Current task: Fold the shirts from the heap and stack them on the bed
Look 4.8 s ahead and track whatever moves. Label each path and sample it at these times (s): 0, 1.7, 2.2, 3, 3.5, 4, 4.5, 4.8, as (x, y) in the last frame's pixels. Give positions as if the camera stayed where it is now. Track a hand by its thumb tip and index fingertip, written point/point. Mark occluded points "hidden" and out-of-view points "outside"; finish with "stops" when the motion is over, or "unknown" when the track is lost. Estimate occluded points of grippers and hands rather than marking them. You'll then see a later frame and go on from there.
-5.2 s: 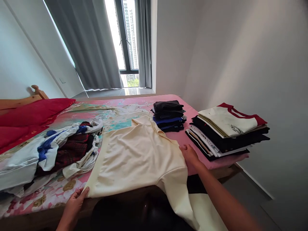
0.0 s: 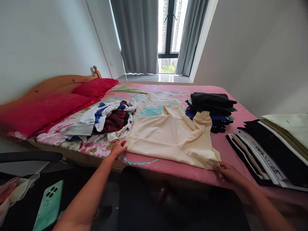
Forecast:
cream long-sleeve shirt: (168, 138) (168, 140) (170, 145) (168, 142) (169, 143) (166, 142) (166, 141) (171, 140)
left hand: (127, 146)/(127, 141) (126, 146)/(124, 148) (127, 149)/(124, 152) (137, 151)/(137, 144) (139, 150)/(142, 144) (147, 152)/(147, 145) (193, 146)/(189, 139) (190, 141)/(190, 141)
right hand: (213, 167)/(213, 166) (218, 165)/(221, 173) (216, 174)/(221, 181) (217, 171)/(219, 178) (211, 173)/(209, 172) (175, 170)/(173, 159) (175, 170)/(174, 158) (216, 172)/(214, 165)

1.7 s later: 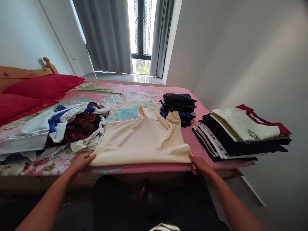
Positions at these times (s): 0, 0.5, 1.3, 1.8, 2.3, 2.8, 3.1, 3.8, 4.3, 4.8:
cream long-sleeve shirt: (144, 141) (147, 146) (145, 144) (146, 144) (143, 143) (143, 142) (147, 140) (148, 141) (145, 140) (154, 142)
left hand: (97, 155)/(95, 159) (98, 160)/(95, 164) (111, 159)/(112, 152) (114, 158)/(117, 151) (123, 158)/(123, 150) (167, 143)/(163, 138) (164, 139)/(165, 139) (167, 136)/(165, 140) (171, 133)/(168, 135) (187, 109)/(186, 112)
right hand: (187, 156)/(190, 162) (186, 163)/(190, 168) (186, 161)/(189, 167) (181, 164)/(181, 164) (153, 169)/(150, 159) (152, 170)/(151, 158) (185, 162)/(184, 156) (182, 158)/(182, 160) (165, 164)/(160, 156) (165, 165)/(160, 156)

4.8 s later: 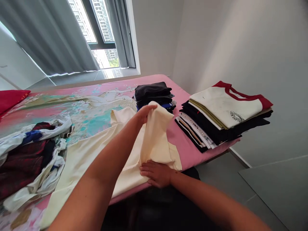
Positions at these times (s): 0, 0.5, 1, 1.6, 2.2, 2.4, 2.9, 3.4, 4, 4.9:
cream long-sleeve shirt: (126, 164) (109, 181) (123, 165) (122, 164) (123, 161) (121, 163) (125, 164) (119, 157) (117, 168) (119, 165)
left hand: (159, 107)/(159, 111) (96, 173)/(106, 159) (73, 186)/(80, 181) (76, 184)/(77, 186) (72, 190)/(73, 189) (82, 180)/(81, 173) (136, 151)/(135, 153) (135, 148)/(132, 151) (104, 182)/(109, 174) (89, 196)/(89, 182)
right hand: (148, 184)/(141, 174) (148, 188)/(142, 171) (147, 190)/(147, 173) (147, 189)/(146, 171) (145, 190)/(144, 169) (145, 190)/(144, 168) (144, 190)/(143, 168) (144, 189)/(144, 167) (173, 186)/(170, 178) (175, 172)/(168, 162)

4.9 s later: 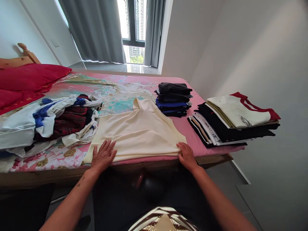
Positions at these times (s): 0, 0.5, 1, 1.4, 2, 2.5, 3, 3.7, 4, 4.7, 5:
cream long-sleeve shirt: (140, 136) (143, 137) (141, 136) (139, 136) (138, 137) (138, 135) (138, 134) (138, 138) (128, 137) (129, 138) (132, 138)
left hand: (115, 151)/(115, 142) (107, 156)/(113, 146) (104, 154)/(112, 145) (126, 146)/(133, 139) (115, 139)/(114, 135) (113, 130)/(112, 124) (111, 121)/(113, 118) (109, 118)/(110, 116) stops
right hand: (182, 153)/(177, 144) (180, 151)/(176, 146) (182, 150)/(177, 144) (150, 143)/(147, 137) (148, 145)/(148, 137) (148, 145)/(147, 136) (148, 145)/(147, 136) (144, 133)/(143, 131) (132, 113)/(132, 114) (134, 109)/(135, 110) (134, 108)/(133, 108)

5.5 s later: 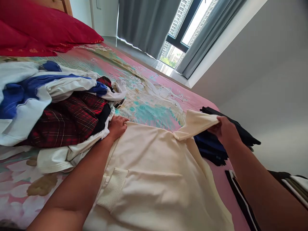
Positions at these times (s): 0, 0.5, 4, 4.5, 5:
cream long-sleeve shirt: (154, 173) (168, 186) (168, 191) (166, 197) (156, 186)
left hand: (125, 124)/(129, 121) (126, 126)/(132, 122) (172, 166)/(167, 152) (187, 175)/(182, 158) unknown
right hand: (217, 118)/(212, 120) (291, 211)/(270, 199) unknown

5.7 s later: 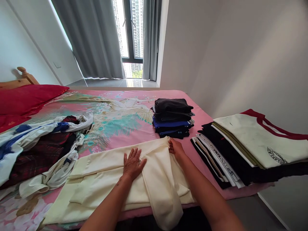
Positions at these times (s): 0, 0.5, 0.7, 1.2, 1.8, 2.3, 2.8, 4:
cream long-sleeve shirt: (123, 180) (124, 178) (122, 179) (131, 180) (128, 179) (129, 179) (128, 181) (132, 182)
right hand: (169, 137)/(169, 140) (170, 141)/(169, 141) (170, 137)/(169, 140) (170, 138)/(169, 135) (175, 135)/(172, 134) (156, 148)/(156, 141) (155, 150)/(156, 143) (168, 155)/(166, 146)

